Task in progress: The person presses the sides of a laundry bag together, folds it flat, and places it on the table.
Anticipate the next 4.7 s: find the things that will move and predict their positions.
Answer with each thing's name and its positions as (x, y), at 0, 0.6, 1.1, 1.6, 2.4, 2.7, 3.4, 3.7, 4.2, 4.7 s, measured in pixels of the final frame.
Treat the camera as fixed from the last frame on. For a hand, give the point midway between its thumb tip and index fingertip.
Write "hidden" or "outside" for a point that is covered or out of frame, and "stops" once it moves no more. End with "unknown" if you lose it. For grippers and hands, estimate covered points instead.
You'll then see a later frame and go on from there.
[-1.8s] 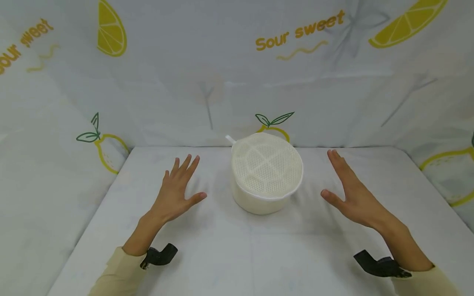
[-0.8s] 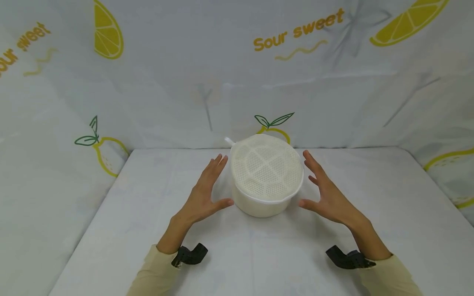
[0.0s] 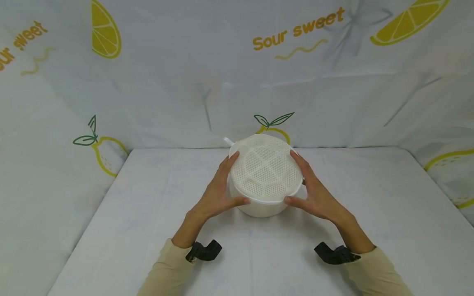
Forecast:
right hand: (293, 176) (291, 171) (290, 171) (290, 171) (288, 173) (286, 173) stops

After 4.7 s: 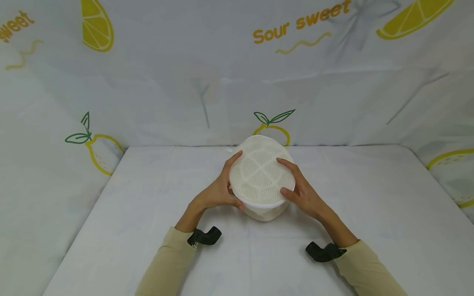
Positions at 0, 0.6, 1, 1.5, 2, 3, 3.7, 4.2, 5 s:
left hand: (247, 178) (251, 179) (252, 180) (252, 182) (255, 189) (254, 191) (254, 193) (253, 194) (251, 187)

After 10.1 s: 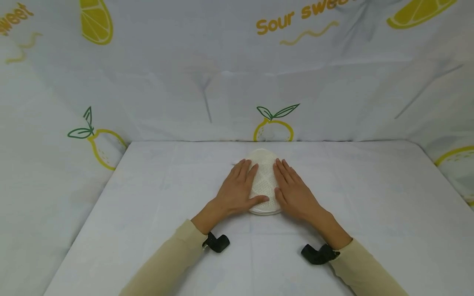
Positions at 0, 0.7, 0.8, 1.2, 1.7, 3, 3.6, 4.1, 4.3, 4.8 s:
left hand: (267, 181) (268, 177) (268, 178) (267, 179) (266, 178) (279, 168) (280, 172) stops

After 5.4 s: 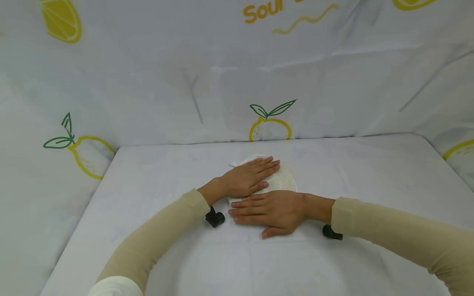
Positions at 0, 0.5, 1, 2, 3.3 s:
left hand: (279, 176) (279, 175) (278, 167) (262, 179) (262, 181)
right hand: (254, 229) (254, 231) (254, 226) (273, 176) (273, 178)

